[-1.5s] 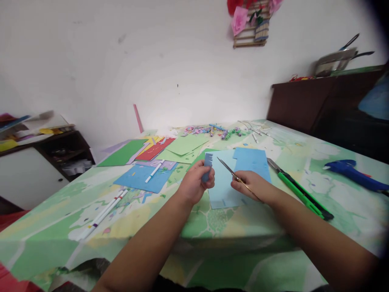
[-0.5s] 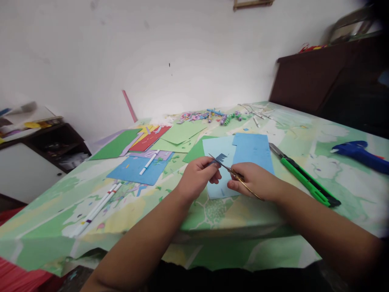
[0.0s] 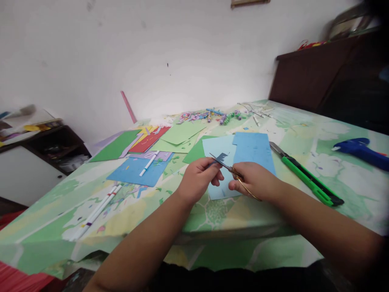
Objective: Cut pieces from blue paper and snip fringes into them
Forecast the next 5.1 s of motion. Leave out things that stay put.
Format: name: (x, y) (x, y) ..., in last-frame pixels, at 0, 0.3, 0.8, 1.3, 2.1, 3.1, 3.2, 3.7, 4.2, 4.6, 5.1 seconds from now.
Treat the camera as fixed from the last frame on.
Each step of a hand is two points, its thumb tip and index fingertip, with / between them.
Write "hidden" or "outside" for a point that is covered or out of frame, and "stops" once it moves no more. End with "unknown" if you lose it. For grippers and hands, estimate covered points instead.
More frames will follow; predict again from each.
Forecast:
fringed blue paper strip: (219, 160) (219, 161) (219, 162) (215, 158) (217, 161) (216, 156) (212, 154) (215, 157) (221, 163) (223, 166) (223, 166)
left hand: (220, 165)/(222, 171) (219, 166)/(221, 172) (219, 167)/(220, 176) (217, 161)/(218, 170) (219, 164)/(218, 175) (216, 161)/(216, 171) (213, 159)/(213, 168) (215, 163)/(217, 174) (218, 169)/(218, 183) stops
right hand: (223, 185)/(239, 182) (224, 185)/(239, 182) (224, 186)/(241, 182) (225, 186)/(239, 182) (223, 185)/(236, 184) (222, 178)/(240, 179) (223, 178)/(239, 178) (224, 182)/(239, 181) (226, 190)/(234, 185) stops

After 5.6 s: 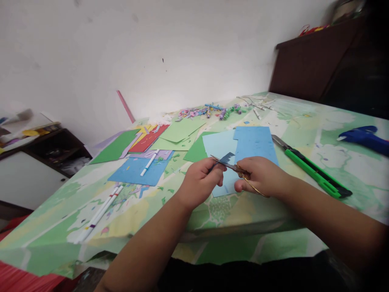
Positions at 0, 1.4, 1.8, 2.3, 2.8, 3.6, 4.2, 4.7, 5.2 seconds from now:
fringed blue paper strip: (224, 161) (223, 159) (224, 159) (223, 159) (222, 158) (223, 159) (221, 156) stops
left hand: (220, 167)/(224, 178) (221, 165)/(223, 179) (220, 167)/(224, 179) (220, 165)/(222, 179) (222, 162)/(221, 176) (221, 164)/(221, 177) (221, 161)/(223, 169) (217, 161)/(219, 173) (219, 162)/(221, 176)

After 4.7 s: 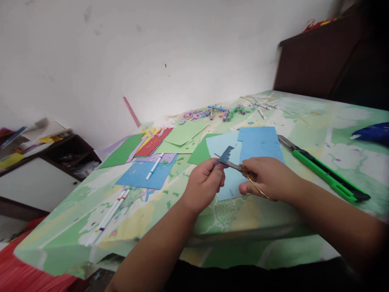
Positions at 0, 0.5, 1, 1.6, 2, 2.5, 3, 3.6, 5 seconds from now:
fringed blue paper strip: (224, 157) (227, 158) (229, 161) (230, 161) (231, 164) (231, 165) (229, 163) (225, 159) (226, 162)
left hand: (221, 164)/(223, 177) (223, 166)/(225, 180) (225, 168)/(224, 184) (226, 168)/(226, 182) (224, 171)/(225, 188) (224, 171)/(225, 187) (224, 171)/(227, 182) (222, 166)/(224, 181) (221, 168)/(223, 180)

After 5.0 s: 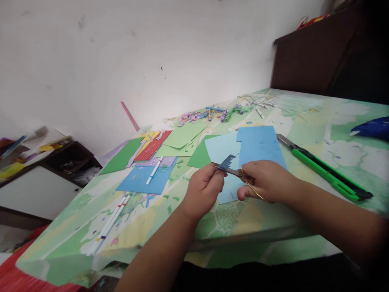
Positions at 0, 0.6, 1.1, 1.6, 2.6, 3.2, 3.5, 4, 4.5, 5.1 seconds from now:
fringed blue paper strip: (225, 165) (222, 163) (225, 163) (224, 164) (218, 159) (223, 161) (225, 164) (225, 165) (226, 164) (222, 158)
left hand: (220, 172)/(222, 184) (219, 170)/(220, 186) (221, 172)/(224, 185) (221, 171)/(225, 179) (221, 166)/(224, 174) (223, 169)/(225, 180) (224, 170)/(225, 183) (223, 171)/(225, 184) (224, 172)/(226, 182) (220, 166)/(224, 174)
right hand: (232, 195)/(248, 184) (232, 194)/(245, 183) (232, 195)/(246, 187) (231, 189)/(246, 184) (233, 183)/(246, 179) (233, 188)/(247, 182) (235, 190)/(247, 184) (233, 191)/(247, 183) (233, 190)/(247, 183) (234, 185)/(249, 181)

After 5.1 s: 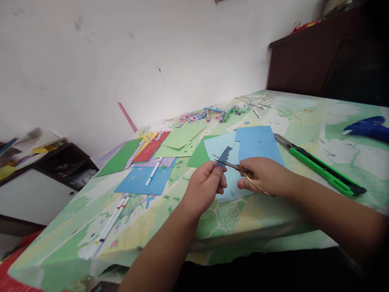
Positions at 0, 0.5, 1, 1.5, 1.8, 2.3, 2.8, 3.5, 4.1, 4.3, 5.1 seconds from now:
gold-handled scissors: (239, 168) (238, 172) (240, 176) (239, 173) (239, 172) (239, 171) (239, 173) (239, 173) (239, 172) (239, 173) (240, 177)
left hand: (221, 165)/(225, 173) (222, 169)/(225, 179) (224, 171)/(227, 181) (224, 172)/(227, 182) (223, 172)/(227, 180) (222, 168)/(226, 177) (223, 169)/(227, 179) (223, 171)/(228, 179) (217, 163)/(222, 174) (220, 164)/(223, 178) (222, 171)/(227, 177)
right hand: (234, 184)/(249, 179) (234, 188)/(246, 184) (238, 191)/(243, 186) (234, 192)/(248, 185) (234, 191)/(249, 184) (235, 190)/(248, 182) (234, 193)/(247, 184) (233, 191)/(248, 184) (235, 192)/(246, 183) (235, 192)/(247, 184) (237, 195)/(243, 187)

